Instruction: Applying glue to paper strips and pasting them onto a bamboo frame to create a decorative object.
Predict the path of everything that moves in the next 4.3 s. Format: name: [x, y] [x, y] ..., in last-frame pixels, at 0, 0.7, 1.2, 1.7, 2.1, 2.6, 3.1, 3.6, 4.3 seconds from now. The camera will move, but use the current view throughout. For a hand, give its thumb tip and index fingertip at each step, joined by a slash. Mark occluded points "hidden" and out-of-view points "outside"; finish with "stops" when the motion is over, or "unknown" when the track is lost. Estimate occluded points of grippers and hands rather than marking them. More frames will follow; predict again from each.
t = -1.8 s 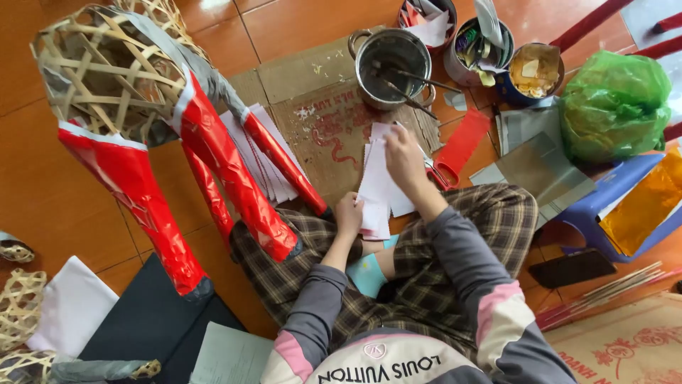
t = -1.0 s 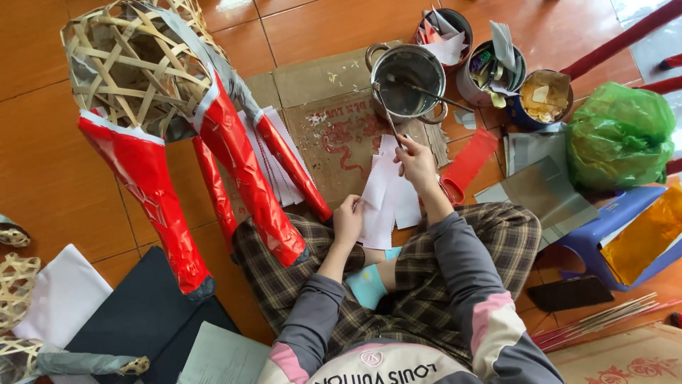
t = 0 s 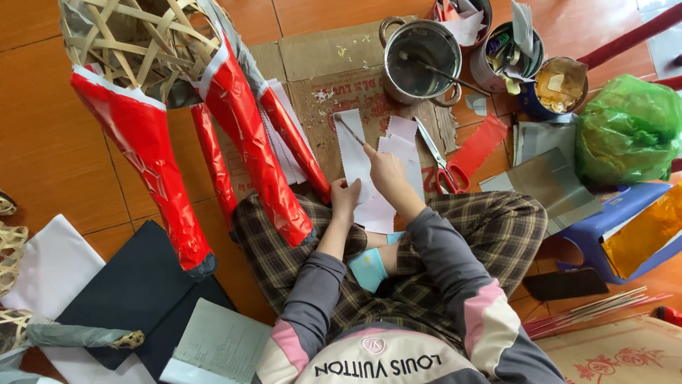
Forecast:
thin glue brush: [354, 134] [373, 222] [369, 180] [365, 142] [370, 134] [365, 155] [397, 109] [449, 96] [449, 96]
red paper strip with white back: [354, 155] [354, 158] [353, 157] [354, 153] [354, 149] [354, 149] [355, 150] [365, 175] [186, 158]
left hand: [360, 181]/[353, 182] [357, 191]/[355, 190] [356, 191]/[352, 191] [358, 197]/[358, 192] [359, 194]/[358, 194] [360, 193]/[359, 193] [364, 195]/[361, 193] [367, 188]/[365, 188] [58, 241]/[52, 234]
right hand: [378, 164]/[365, 147] [400, 249]/[389, 238] [397, 207]/[383, 190] [390, 174]/[379, 154] [392, 168]/[384, 149] [394, 180]/[381, 167] [402, 127]/[402, 120] [392, 189]/[384, 148] [268, 109]/[272, 100]

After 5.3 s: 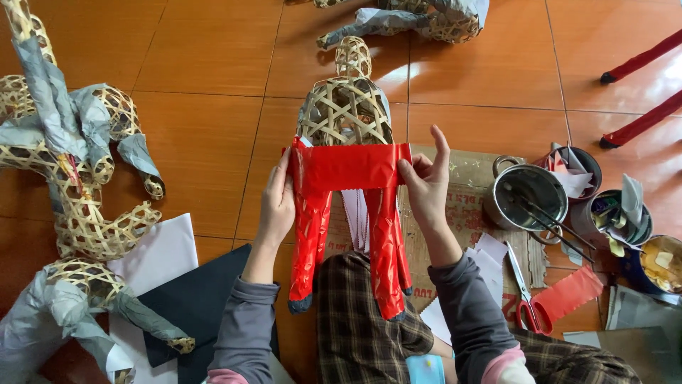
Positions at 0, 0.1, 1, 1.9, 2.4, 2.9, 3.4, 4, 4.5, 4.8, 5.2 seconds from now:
thin glue brush: [556, 234] [556, 234] [556, 234] [556, 234] [548, 232] [518, 224] [459, 242] [468, 314] [468, 306] [468, 305] [462, 235]
red paper strip with white back: hidden hidden hidden [462, 305] [471, 290] [456, 247] [449, 243] stops
left hand: [288, 173]/[290, 145] [291, 173]/[295, 145] [294, 180]/[320, 167] [316, 235]/[338, 232] [454, 319]/[458, 305] [459, 295]/[453, 270] [449, 285]/[449, 264] [427, 277]/[438, 265] [427, 279]/[438, 265] [437, 305]/[445, 293] [458, 324]/[444, 293]
right hand: [400, 161]/[435, 129] [403, 159]/[430, 129] [414, 168]/[408, 141] [433, 227]/[431, 217] [562, 250]/[559, 250] [526, 256]/[521, 251] [478, 276]/[465, 259] [492, 356]/[475, 336] [485, 341]/[476, 326] [482, 337]/[475, 322] [474, 265]/[468, 253]

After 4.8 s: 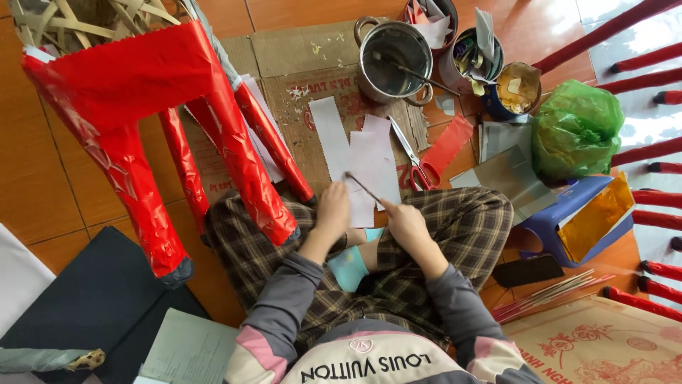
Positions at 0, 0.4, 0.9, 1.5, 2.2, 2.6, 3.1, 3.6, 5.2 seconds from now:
bamboo horse frame with red legs: [133, 77] [133, 77] [133, 77] [133, 77] [133, 77] [133, 77] [133, 77] [133, 77] [118, 78]
thin glue brush: [367, 191] [343, 123] [344, 115] [366, 167] [412, 89] [402, 100] stops
red paper strip with white back: [332, 141] [334, 141] [332, 141] [333, 139] [340, 141] [370, 174] [199, 134] [81, 30] [82, 49]
left hand: [343, 201]/[347, 187] [366, 210]/[347, 187] [363, 208]/[345, 186] [364, 209]/[346, 186] [350, 185]/[349, 182] [364, 214]/[363, 212] [41, 252]/[18, 247] outside outside/[15, 71]
right hand: [387, 213]/[378, 202] [364, 149]/[357, 140] [363, 139]/[356, 132] [392, 193]/[381, 183] [429, 129]/[428, 110] [373, 161]/[370, 160] [296, 73]/[300, 76] [200, 12]/outside [175, 46]/[165, 44]

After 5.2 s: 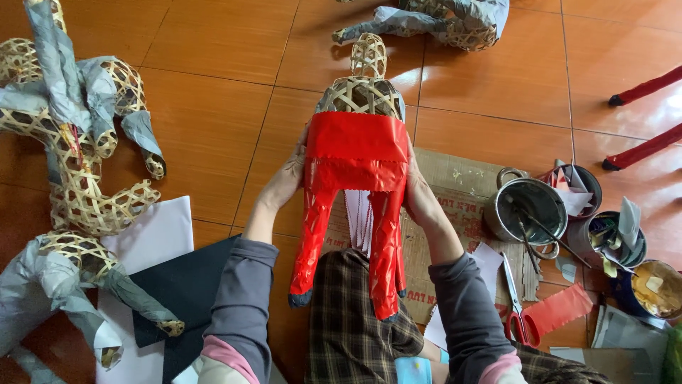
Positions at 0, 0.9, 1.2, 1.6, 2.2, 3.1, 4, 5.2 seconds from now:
thin glue brush: [529, 247] [529, 247] [540, 235] [527, 243] [529, 245] [482, 321] [481, 307] [467, 238]
red paper strip with white back: [357, 137] [373, 134] stops
red paper strip with white back: hidden hidden [478, 298] [468, 284] [458, 256] [453, 254] [458, 255] [447, 258]
left hand: [307, 148]/[315, 134] [324, 214]/[337, 214] [372, 288]/[380, 283] [446, 323]/[449, 300] [446, 304]/[450, 278] [432, 296]/[444, 282] [431, 309]/[442, 293] [453, 332]/[443, 302]
right hand: [409, 154]/[395, 148] [423, 203]/[432, 180] [536, 248]/[536, 239] [520, 272]/[521, 261] [529, 264]/[517, 258] [502, 359]/[491, 348] [497, 353]/[492, 337] [477, 267]/[471, 255]

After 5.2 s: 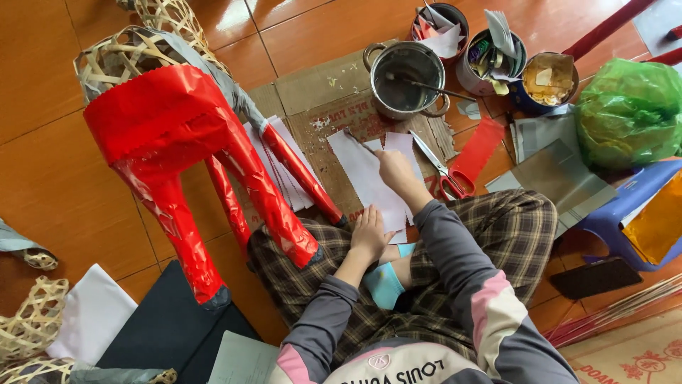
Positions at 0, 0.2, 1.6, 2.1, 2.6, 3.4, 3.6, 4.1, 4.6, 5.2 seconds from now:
bamboo horse frame with red legs: [170, 128] [170, 128] [170, 128] [170, 128] [170, 128] [162, 134] [162, 130] [139, 125] [131, 133] [106, 150]
thin glue brush: [362, 144] [363, 144] [443, 111] stops
red paper strip with white back: [356, 173] [356, 173] [375, 214] [53, 157] [63, 95] [86, 90] [92, 85] [72, 78] [79, 93] [79, 93]
left hand: [395, 232]/[377, 212] [395, 232]/[377, 212] [361, 262]/[361, 258] outside [41, 145]/[24, 106] [78, 133]/[81, 111] [81, 142]/[84, 110] [74, 132]/[88, 105] [67, 146]/[90, 123] [204, 274]/[187, 233]
right hand: [386, 164]/[376, 157] [383, 163]/[374, 157] [380, 169]/[380, 162] [223, 45]/[220, 46] [186, 48]/[162, 25] [189, 67]/[168, 46] [200, 65]/[180, 40] [154, 51]/[149, 37] [182, 63]/[180, 58] [274, 249]/[263, 220]

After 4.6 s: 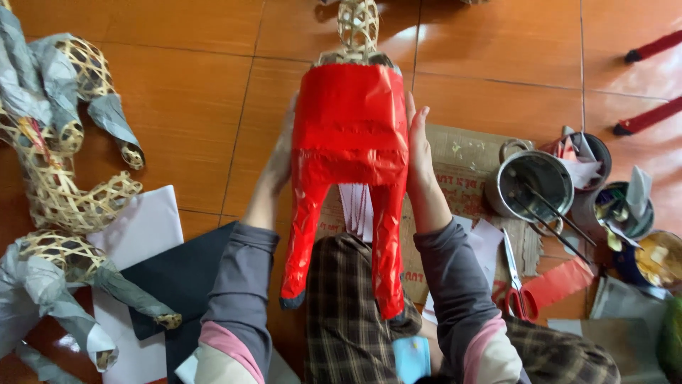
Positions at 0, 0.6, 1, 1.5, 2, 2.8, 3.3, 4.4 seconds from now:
bamboo horse frame with red legs: [351, 139] [347, 153] [373, 161] [394, 143] [390, 130] [425, 151] stops
thin glue brush: [561, 237] [561, 237] [561, 237] [561, 237] [561, 237] [561, 237] [561, 237] [512, 200]
red paper strip with white back: hidden hidden hidden [449, 257] [449, 257] [449, 257] [446, 252] [432, 248]
left hand: [281, 114]/[292, 97] [310, 275]/[305, 226] [323, 273]/[317, 227] [348, 202]/[342, 184] [318, 220]/[313, 212] [370, 270]/[369, 270] [436, 273]/[434, 282] [433, 270]/[415, 258]
right hand: [424, 105]/[404, 90] [384, 291]/[371, 251] [391, 307]/[385, 256] [385, 237]/[387, 228] [387, 233]/[385, 223] [441, 299]/[444, 295] [430, 293]/[435, 288] [526, 235]/[523, 231]

